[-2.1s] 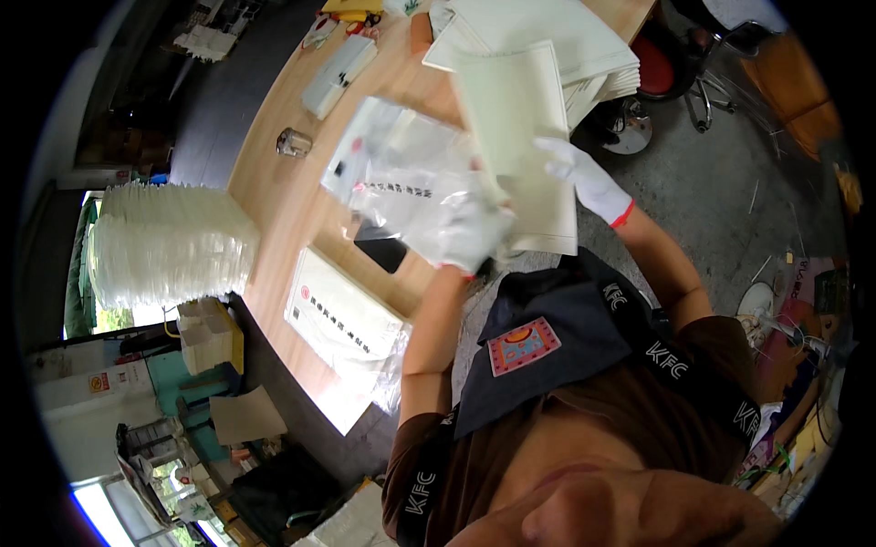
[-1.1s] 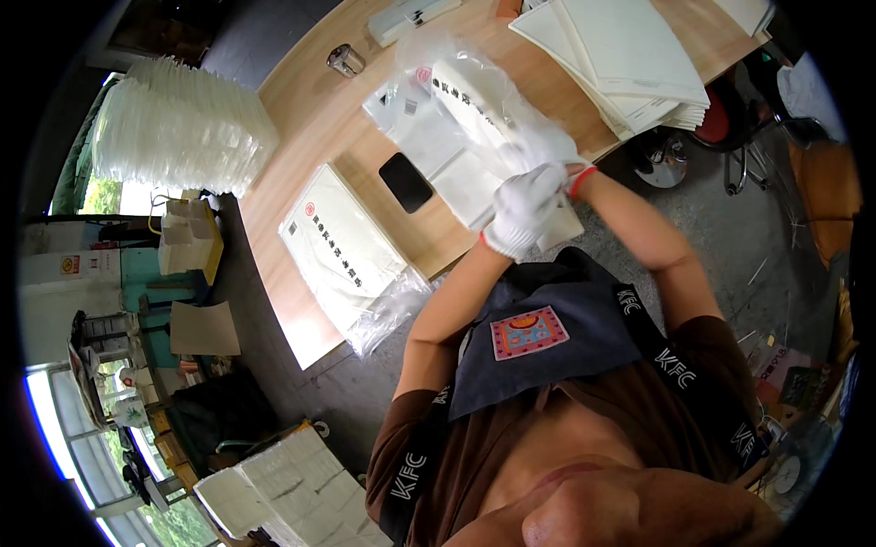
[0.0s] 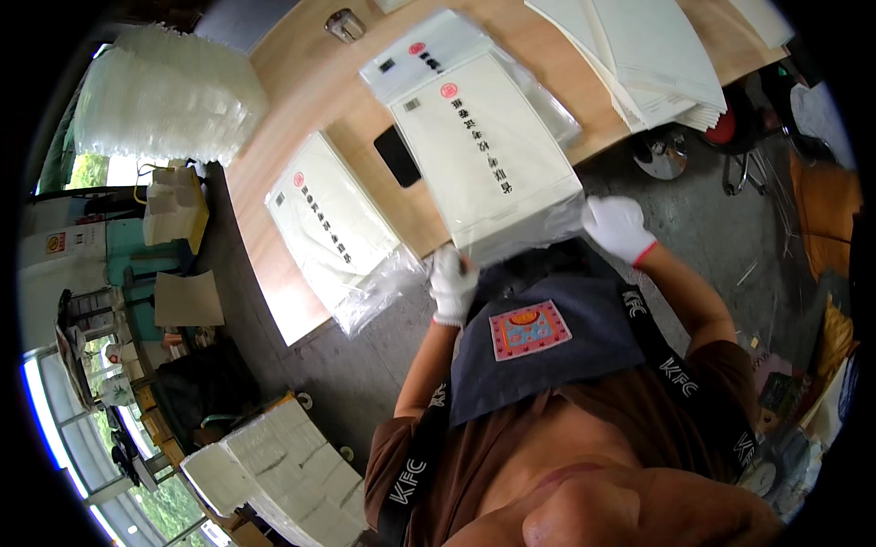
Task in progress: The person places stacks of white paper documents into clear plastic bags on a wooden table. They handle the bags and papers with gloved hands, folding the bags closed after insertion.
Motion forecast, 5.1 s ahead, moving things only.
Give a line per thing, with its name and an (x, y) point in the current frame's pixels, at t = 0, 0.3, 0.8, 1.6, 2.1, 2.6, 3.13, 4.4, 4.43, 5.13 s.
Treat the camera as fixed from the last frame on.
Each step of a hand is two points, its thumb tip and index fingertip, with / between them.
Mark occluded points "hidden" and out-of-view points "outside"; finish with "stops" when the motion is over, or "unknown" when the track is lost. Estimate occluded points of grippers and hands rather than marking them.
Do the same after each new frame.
clear printed plastic bag: (486, 161) (483, 167) (306, 225) (338, 231) stops
white paper document: (482, 150) (478, 151) (299, 212) (331, 222) stops
clear printed plastic bag: (445, 57) (445, 57) (445, 57) (469, 106) (472, 107) (485, 125) (475, 101) (437, 155) (448, 151) (462, 146)
white paper document: (641, 44) (641, 44) (641, 44) (641, 44) (641, 44) (641, 44) (646, 39) (526, 147) (530, 149) (491, 162)
left hand: (466, 263)/(462, 263) (452, 245)/(459, 247) (307, 299)/(301, 292) (507, 147)/(502, 140) (453, 99)/(457, 96) (575, 159)/(587, 145) (545, 107)/(546, 102) (467, 136)/(464, 94) (493, 155)/(486, 106) (506, 182)/(509, 171)
right hand: (589, 227)/(599, 231) (579, 196)/(578, 206) (386, 235)/(393, 239) (510, 227)/(508, 226) (501, 123)/(510, 129) (482, 126)/(485, 118) (618, 86)/(621, 81) (580, 179)/(589, 170) (574, 177)/(583, 168) (531, 211)/(527, 184)

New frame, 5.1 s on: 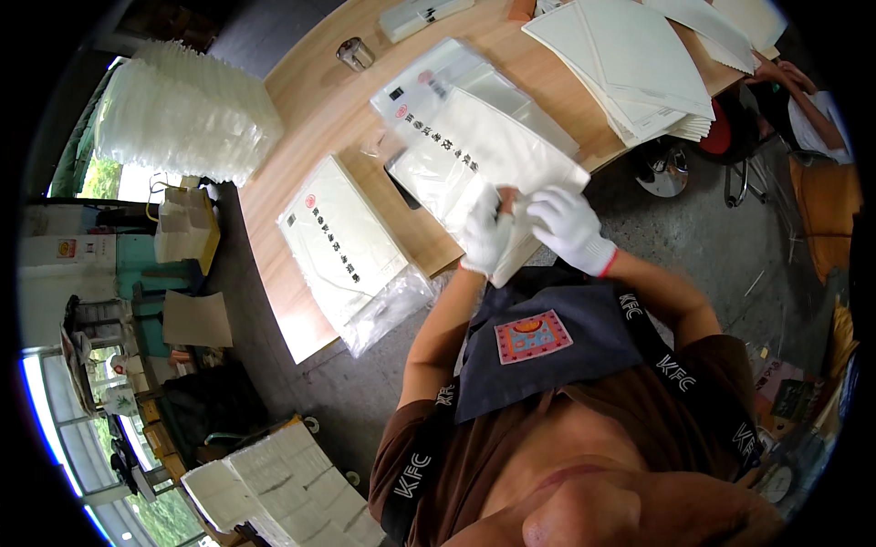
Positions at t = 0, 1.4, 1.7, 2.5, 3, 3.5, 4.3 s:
clear printed plastic bag: (465, 161) (368, 204) (338, 250) (349, 247) stops
white paper document: (493, 178) (362, 192) (332, 240) (343, 239) stops
clear printed plastic bag: (458, 75) (458, 75) (458, 75) (503, 115) (520, 119) (615, 119) (555, 112)
white paper document: (632, 57) (632, 57) (632, 57) (632, 57) (632, 57) (632, 57) (645, 75)
left hand: (509, 201)/(512, 191) (362, 297)/(345, 289) (339, 314)/(325, 306) (506, 166)/(503, 165) (425, 97)/(429, 94) (572, 204)/(589, 188) (554, 100)/(571, 101)
right hand: (534, 228)/(529, 202) (460, 230)/(458, 229) (398, 260)/(405, 247) (524, 231)/(521, 232) (532, 151)/(543, 160) (503, 164)/(503, 161) (598, 110)/(594, 104)

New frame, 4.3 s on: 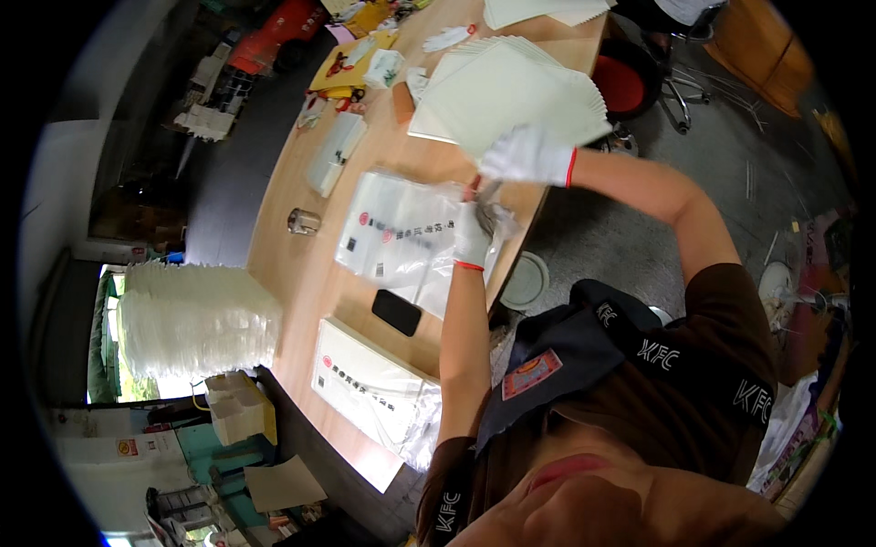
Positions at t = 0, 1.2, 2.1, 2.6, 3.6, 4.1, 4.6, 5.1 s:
clear printed plastic bag: (438, 232) (399, 305) (445, 294) (442, 290) (371, 386) stops
white paper document: (520, 107) (468, 264) (457, 296) (440, 280) (364, 379) stops
clear printed plastic bag: (390, 205) (390, 205) (390, 205) (390, 205) (390, 205) (417, 247) (426, 245) (436, 258)
left hand: (464, 185)/(481, 172) (480, 294)/(472, 262) (484, 360)/(476, 357) (484, 374)/(480, 377) (403, 442)/(389, 444) (474, 263)/(467, 258) (419, 248)/(419, 242) (491, 255)/(496, 242)
right hand: (501, 171)/(495, 167) (534, 259)/(537, 244) (543, 279)/(551, 269) (560, 288)/(570, 284) (433, 384)/(445, 378) (507, 336)/(518, 337) (455, 243)/(465, 244) (450, 262)/(453, 256)

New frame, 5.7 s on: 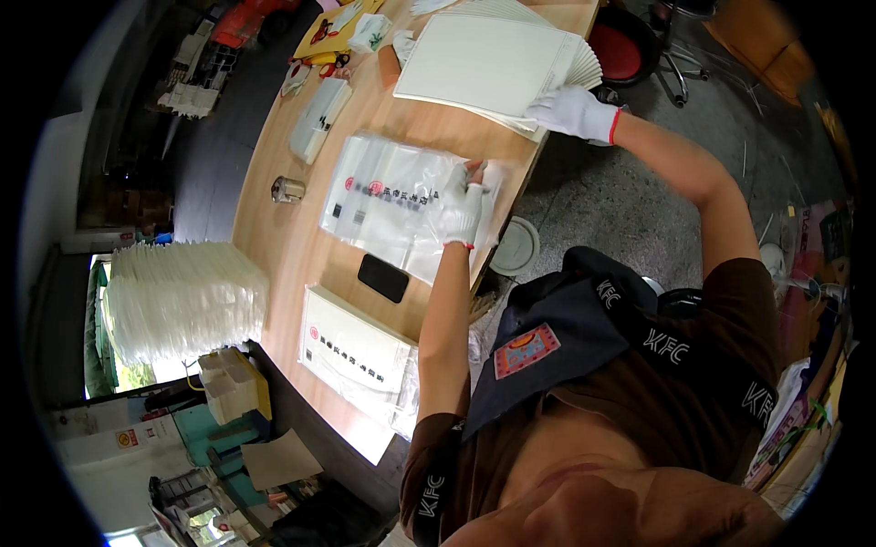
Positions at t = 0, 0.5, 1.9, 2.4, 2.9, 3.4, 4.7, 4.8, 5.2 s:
clear printed plastic bag: (424, 202) (403, 217) (401, 251) (439, 276) (434, 254) (343, 354) (356, 363) stops
white paper document: (486, 66) (497, 167) (439, 259) (451, 269) (431, 241) (334, 343) (350, 357) stops
clear printed plastic bag: hidden (373, 177) (373, 177) (373, 177) (373, 177) (373, 177) (409, 212) (417, 211) (402, 231)
left hand: (479, 170)/(478, 164) (463, 202)/(467, 192) (477, 264)/(475, 253) (486, 359)/(482, 364) (483, 353)/(477, 352) (368, 416)/(364, 410) (392, 211)/(395, 209) (357, 212)/(350, 205) (468, 209)/(470, 195)
right hand: (546, 126)/(532, 117) (550, 153)/(537, 151) (482, 237)/(476, 224) (578, 268)/(588, 262) (562, 231)/(574, 228) (414, 325)/(423, 324) (441, 209)/(450, 206) (463, 200)/(476, 194) (429, 223)/(425, 218)

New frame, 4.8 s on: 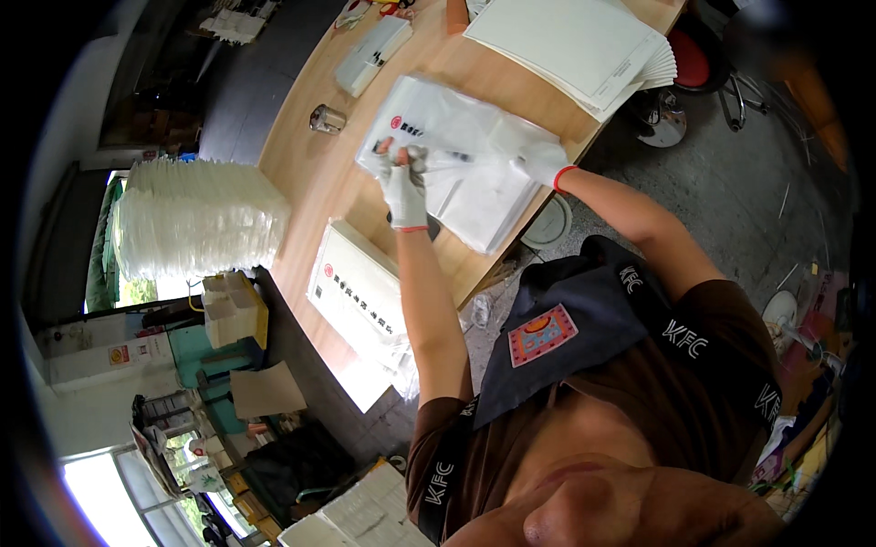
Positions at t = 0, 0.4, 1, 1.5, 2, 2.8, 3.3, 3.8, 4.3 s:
clear printed plastic bag: (463, 161) (464, 178) (505, 166) (520, 194) (419, 266) (417, 185) (429, 207) (489, 230) (473, 207)
white paper document: (567, 44) (567, 44) (571, 34) (569, 131) (507, 198) (508, 173) (480, 209) (492, 221) (474, 192)
left hand: (400, 149)/(394, 141) (522, 170)/(527, 156) (550, 120)/(554, 117) (565, 189)/(537, 155) (444, 213)/(436, 171) (517, 222)/(525, 205) (530, 221)/(529, 216) (522, 336)/(514, 340) (492, 296)/(495, 289)
right hand: (510, 161)/(523, 158) (475, 176)/(470, 170) (603, 101)/(600, 91) (577, 155)/(564, 136) (574, 204)/(577, 188) (534, 166)/(527, 166) (538, 196)/(529, 171) (620, 268)/(627, 263) (602, 194)/(602, 199)

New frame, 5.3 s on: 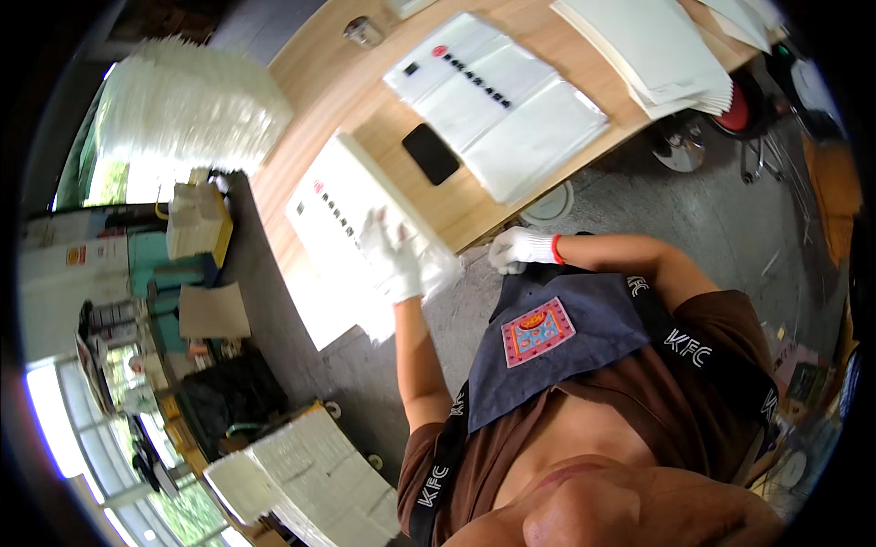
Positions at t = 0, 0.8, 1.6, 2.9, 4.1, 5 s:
clear printed plastic bag: (495, 104) (514, 106) (513, 90) (506, 139) (446, 145) (478, 110)
white paper document: (643, 41) (643, 41) (638, 39) (549, 115) (523, 179) (524, 169)
left hand: (401, 231)/(386, 214) (467, 78)/(462, 70) (546, 125)/(550, 118) (444, 102)/(446, 81) (508, 232)/(519, 224) (525, 180)/(528, 170)
right hand: (495, 260)/(497, 264) (532, 124)/(543, 129) (649, 106)/(640, 85) (635, 180)/(642, 173) (579, 192)/(581, 181) (564, 129)/(564, 117)

